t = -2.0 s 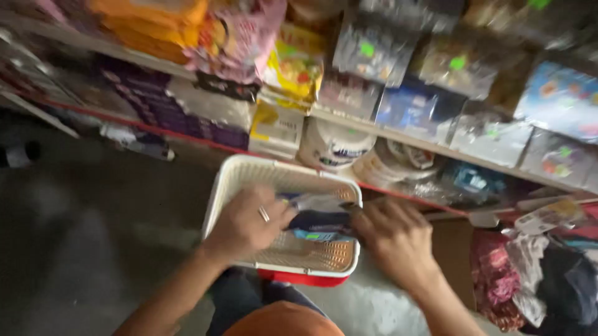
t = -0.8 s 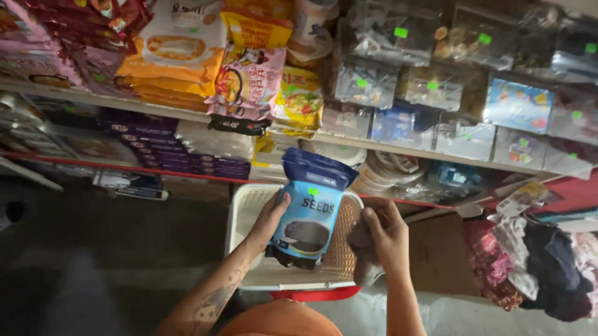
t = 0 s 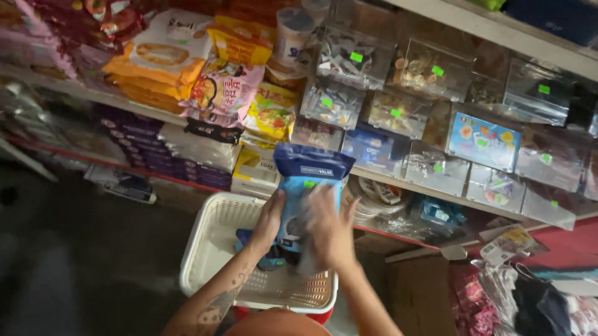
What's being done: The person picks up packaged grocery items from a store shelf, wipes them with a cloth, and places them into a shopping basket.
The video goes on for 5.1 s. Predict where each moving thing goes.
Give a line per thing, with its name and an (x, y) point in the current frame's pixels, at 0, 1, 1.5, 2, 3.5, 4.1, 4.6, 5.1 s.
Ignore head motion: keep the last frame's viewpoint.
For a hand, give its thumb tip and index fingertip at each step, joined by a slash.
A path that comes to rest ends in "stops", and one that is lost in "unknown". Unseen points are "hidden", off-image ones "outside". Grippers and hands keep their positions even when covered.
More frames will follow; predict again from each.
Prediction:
blue chia seeds pouch: (306, 201) (281, 190) (277, 191) (279, 185) (292, 176) (272, 209) (277, 215) (275, 211)
gray cleaning cloth: (310, 245) (312, 222) (288, 210) (301, 211) (260, 212) (319, 179) (290, 179) (267, 176)
left hand: (280, 195)/(296, 196) (249, 175)/(266, 171) (265, 184)/(273, 187) (259, 178)/(271, 172) (239, 178)/(276, 183) (241, 185)/(281, 187) (245, 196)/(283, 201) (248, 187)/(288, 188)
right hand: (314, 222)/(317, 193) (316, 183)/(325, 170) (305, 157)/(319, 141) (300, 165)/(305, 139) (241, 222)/(254, 174) (373, 159)/(357, 146) (286, 201)/(281, 183) (264, 195)/(259, 166)

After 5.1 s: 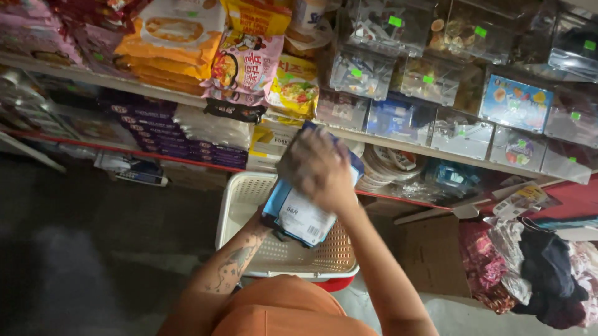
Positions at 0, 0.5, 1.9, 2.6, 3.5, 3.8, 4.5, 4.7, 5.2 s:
blue chia seeds pouch: (308, 191) (298, 173) (301, 175) (303, 178) (320, 195) (297, 214) (321, 177) (316, 166) (318, 183)
gray cleaning cloth: (304, 159) (328, 142) (313, 130) (355, 145) (330, 228) (323, 250) (365, 183) (318, 179) (338, 143)
left hand: (279, 169)/(319, 167) (270, 161)/(300, 160) (284, 168)/(298, 162) (281, 178)/(296, 174) (299, 187)/(268, 149) (296, 216)/(290, 215) (304, 174)/(306, 169) (301, 175)/(305, 170) (313, 184)/(316, 177)
right hand: (302, 178)/(296, 149) (333, 159)/(340, 133) (321, 158)/(315, 144) (347, 147)/(351, 134) (361, 213)/(330, 196) (328, 214)/(301, 219) (363, 172)/(358, 167) (327, 205)/(356, 171) (337, 155)/(337, 135)

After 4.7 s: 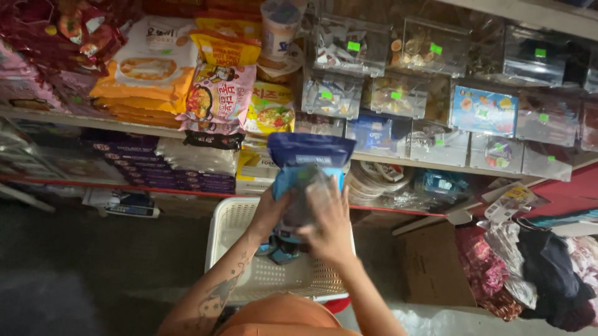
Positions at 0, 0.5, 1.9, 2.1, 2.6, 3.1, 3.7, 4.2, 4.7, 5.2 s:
blue chia seeds pouch: (306, 182) (309, 198) (308, 181) (307, 178) (302, 177) (302, 179) (437, 84) outside outside outside
gray cleaning cloth: (306, 194) (324, 158) (329, 152) (346, 163) (336, 143) (324, 143) (381, 10) outside outside outside
left hand: (292, 192)/(297, 187) (304, 200)/(306, 193) (277, 172)/(291, 176) (272, 168)/(289, 172) (271, 171)/(288, 181) (274, 174)/(279, 190) (396, 166)/(403, 6) outside outside outside
right hand: (317, 219)/(342, 183) (324, 170)/(322, 150) (331, 180)/(331, 157) (342, 182)/(351, 157) (333, 168)/(343, 143) (323, 161)/(332, 136) (388, 132)/(442, 98) outside outside outside

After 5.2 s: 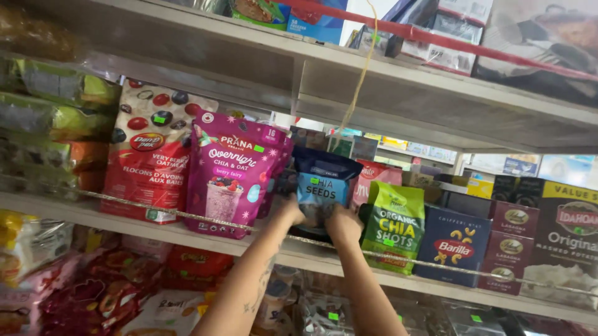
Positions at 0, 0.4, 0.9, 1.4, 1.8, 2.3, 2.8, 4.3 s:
left hand: (317, 219)/(293, 192) (303, 214)/(294, 197) (297, 213)/(295, 206) (301, 223)/(298, 210) (303, 224)/(299, 209) (303, 218)/(299, 200) (305, 223)/(319, 188) (313, 219)/(305, 192)
right hand: (332, 214)/(336, 211) (324, 221)/(331, 222) (320, 230)/(328, 228) (320, 226)/(327, 225) (320, 232)/(327, 228) (326, 219)/(342, 191) (334, 216)/(340, 200) (327, 225)/(332, 207)

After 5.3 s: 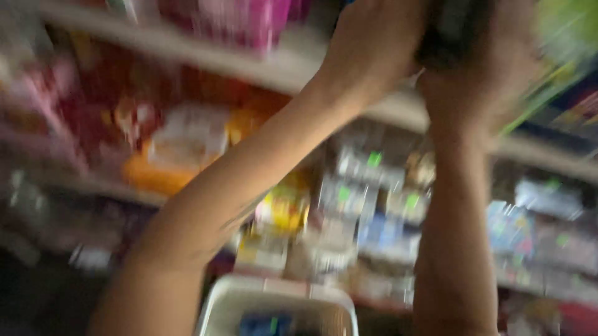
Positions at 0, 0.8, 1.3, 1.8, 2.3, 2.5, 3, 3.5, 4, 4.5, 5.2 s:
blue chia seeds pouch: hidden outside outside (315, 289) (316, 276) (326, 260) (317, 283) (318, 278) (309, 257) (315, 260) (309, 253)
gray cleaning cloth: (458, 33) outside (340, 316) (394, 249) (371, 302) (320, 282) (340, 228) (345, 230) (326, 286) (352, 309) (310, 282)
left hand: (412, 25)/(419, 5) outside outside/(276, 328) (302, 294)/(313, 274) (307, 281)/(312, 268) (318, 273)/(320, 248) (317, 290)/(316, 253) (312, 283)/(314, 257) (301, 265)/(299, 240) (299, 265)/(300, 250) (330, 280)/(307, 228)
right hand: (420, 46)/(451, 14) outside outside (388, 244)/(407, 216) (375, 293)/(376, 272) (341, 292)/(350, 251) (340, 243)/(350, 213) (344, 240)/(352, 217) (320, 307)/(323, 276) (354, 281)/(337, 269) (296, 324)/(309, 274)

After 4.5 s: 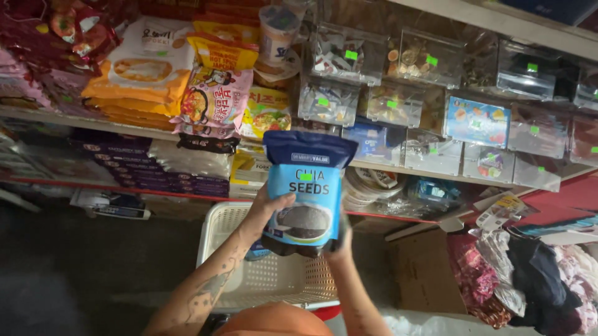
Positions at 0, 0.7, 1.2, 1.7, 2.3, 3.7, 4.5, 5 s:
blue chia seeds pouch: (306, 193) (299, 185) (296, 198) (294, 204) (284, 194) (312, 212) (303, 220) (295, 188)
gray cleaning cloth: (341, 231) (301, 206) (278, 202) (284, 182) (314, 157) (356, 198) (291, 178) (273, 220)
left hand: (291, 197)/(291, 185) (320, 207)/(295, 164) (283, 213)/(275, 191) (264, 219)/(271, 212) (272, 201)/(275, 188) (300, 218)/(305, 208) (305, 225)/(298, 190) (268, 182)/(282, 195)
right hand: (342, 208)/(326, 200) (292, 241)/(300, 200) (287, 224)/(260, 207) (280, 204)/(266, 179) (313, 168)/(324, 143) (345, 191)/(338, 203) (295, 189)/(291, 167) (278, 240)/(270, 214)

